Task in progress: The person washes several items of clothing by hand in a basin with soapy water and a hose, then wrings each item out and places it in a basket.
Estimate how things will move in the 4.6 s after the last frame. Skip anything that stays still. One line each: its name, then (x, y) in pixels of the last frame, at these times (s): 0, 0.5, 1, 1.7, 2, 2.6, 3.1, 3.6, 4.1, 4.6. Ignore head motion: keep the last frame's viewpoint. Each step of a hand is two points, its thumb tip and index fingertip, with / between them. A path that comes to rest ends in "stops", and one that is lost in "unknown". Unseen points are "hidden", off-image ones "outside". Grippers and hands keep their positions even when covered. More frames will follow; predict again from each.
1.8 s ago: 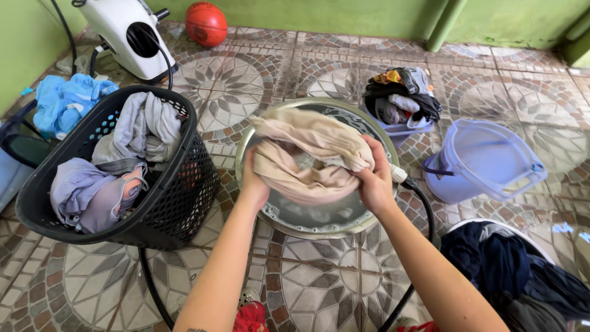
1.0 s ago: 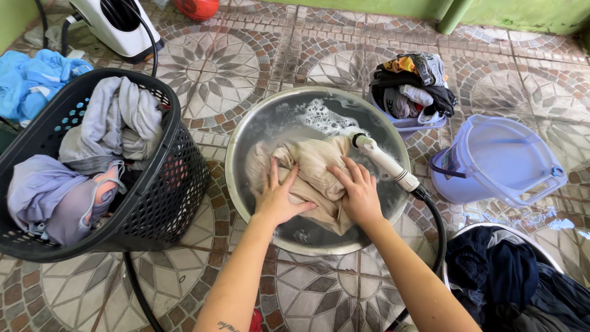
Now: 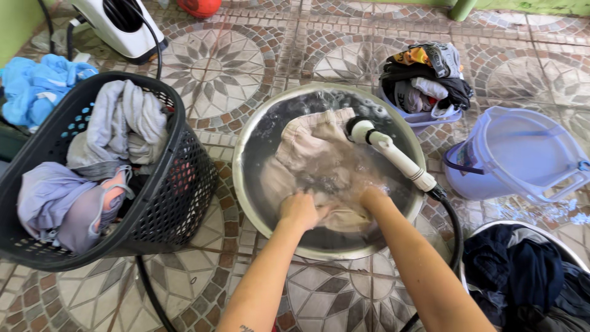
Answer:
beige shorts with elastic waistband: (318, 166) (328, 169) (336, 178) (322, 190) (326, 187) (327, 194) (324, 191) (326, 186) (322, 183) (328, 192)
left hand: (335, 206)/(310, 197) (304, 176)/(290, 164) (299, 193)/(280, 150) (305, 164)/(285, 149) (315, 201)/(313, 166) (318, 196)/(314, 165) (309, 178)/(303, 159) (313, 168)/(315, 167) (277, 160)/(290, 158) (314, 195)/(304, 184)
right hand: (344, 195)/(348, 172) (346, 148)/(338, 143) (385, 132)/(371, 148) (348, 204)/(353, 162) (337, 217)/(335, 166) (342, 213)/(339, 165) (330, 194)/(329, 172) (336, 144)/(338, 134) (348, 134)/(354, 133) (370, 167)/(373, 154)

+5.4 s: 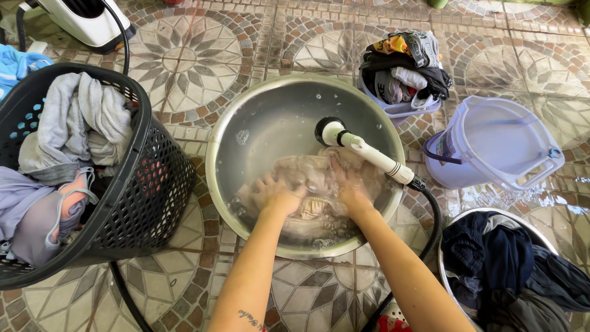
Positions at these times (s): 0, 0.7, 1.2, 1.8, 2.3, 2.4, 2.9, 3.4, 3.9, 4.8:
beige shorts with elastic waistband: (312, 194) (306, 188) (304, 166) (307, 183) (302, 189) (301, 185) (302, 176) (300, 172) (297, 168) (303, 156)
left hand: (303, 188)/(279, 178) (263, 188)/(262, 155) (211, 125)/(245, 110) (256, 194)/(253, 141) (275, 209)/(263, 166) (277, 205)/(268, 163) (283, 194)/(268, 175) (277, 191)/(270, 186) (270, 190)/(275, 159) (227, 169)/(244, 123)
right hand: (330, 186)/(334, 159) (338, 154)/(334, 140) (396, 109)/(401, 102) (360, 202)/(356, 153) (339, 215)/(324, 168) (336, 213)/(326, 166) (341, 199)/(325, 169) (333, 202)/(325, 160) (332, 197)/(328, 167) (373, 175)/(360, 118)

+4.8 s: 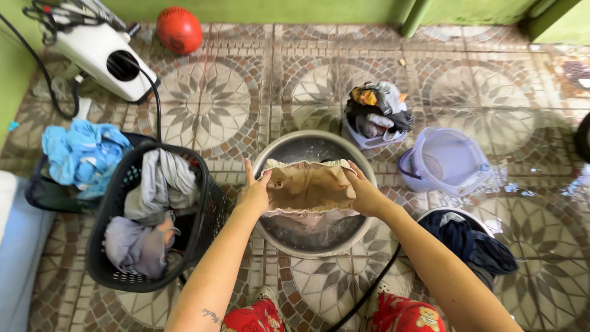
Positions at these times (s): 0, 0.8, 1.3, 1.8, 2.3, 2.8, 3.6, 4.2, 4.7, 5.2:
beige shorts with elastic waistband: (309, 191) (331, 143) (335, 138) (329, 162) (337, 162) (357, 171) (373, 116) (383, 116) (376, 115) (371, 135)
left hand: (262, 200)/(270, 169) (227, 114)/(265, 59) (218, 89)/(233, 104) (262, 174)/(256, 153) (271, 149)/(263, 139) (315, 185)/(318, 167) (381, 108)/(387, 97) (329, 31)/outside (331, 63)/(344, 22) (400, 127)/(392, 96)
right hand: (351, 203)/(344, 167) (461, 103)/(420, 54) (471, 65)/(437, 56) (413, 162)/(414, 144) (429, 130)/(444, 122) (425, 127)/(410, 119) (432, 69)/(386, 35) (355, 151)/(347, 72) (400, 72)/(399, 51) (346, 52)/(346, 41)

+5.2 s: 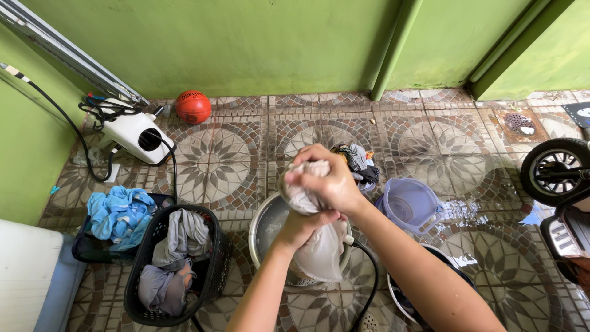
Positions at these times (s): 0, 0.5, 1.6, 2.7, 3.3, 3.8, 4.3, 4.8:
beige shorts with elastic waistband: (315, 219) (305, 231) (296, 220) (293, 176) (306, 191) (314, 182) (321, 170) (320, 186)
left hand: (332, 214)/(331, 187) (328, 237)/(345, 226) (304, 179)/(300, 174) (311, 155)/(309, 156) (319, 159)/(321, 157) (272, 177)/(313, 178) (319, 225)/(339, 216) (338, 214)/(335, 210)
right hand: (294, 179)/(295, 167) (307, 218)/(281, 183) (291, 184)/(305, 155) (289, 195)/(303, 170) (305, 223)/(297, 203) (317, 174)/(301, 168) (327, 135)/(311, 144) (310, 157)/(313, 155)

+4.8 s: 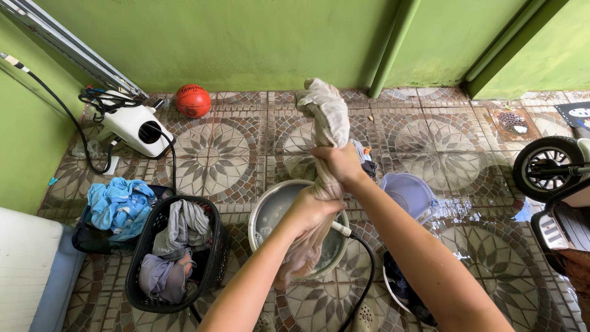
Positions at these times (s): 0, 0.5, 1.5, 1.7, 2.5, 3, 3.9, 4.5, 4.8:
beige shorts with elastic waistband: (325, 180) (310, 180) (293, 162) (292, 168) (312, 199) (322, 198) (331, 178) (329, 186) (331, 190)
left hand: (343, 207)/(339, 203) (333, 207)/(326, 213) (314, 147)/(318, 147) (312, 150)/(316, 149) (313, 155)/(315, 163) (299, 136)/(309, 148) (342, 202)/(352, 202) (350, 206)/(346, 211) (356, 205)/(348, 188)
right hand: (315, 151)/(318, 149) (297, 165)/(303, 159) (291, 215)/(335, 182) (308, 190)/(329, 171) (312, 224)/(312, 226) (325, 212)/(312, 199) (329, 121)/(320, 135) (315, 149)/(319, 156) (320, 142)/(315, 159)

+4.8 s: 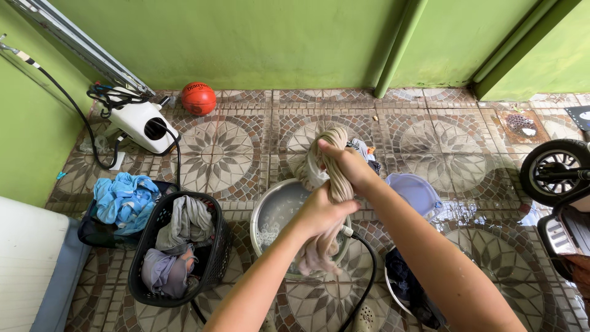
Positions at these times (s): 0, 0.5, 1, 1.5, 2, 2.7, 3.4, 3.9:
beige shorts with elastic waistband: (332, 189) (321, 188) (311, 177) (311, 178) (314, 156) (300, 154) (305, 149) (308, 158)
left hand: (357, 205)/(349, 188) (339, 171)/(337, 148) (309, 145)/(297, 122) (266, 143)/(257, 127) (274, 157)/(271, 155) (304, 173)/(271, 142) (295, 166)/(305, 163) (313, 184)/(314, 177)
right hand: (321, 141)/(317, 158) (348, 227)/(331, 189) (332, 221)/(329, 191) (367, 204)/(356, 168) (383, 106)/(366, 95) (357, 116)/(335, 113) (355, 119)/(326, 110) (348, 119)/(325, 110)

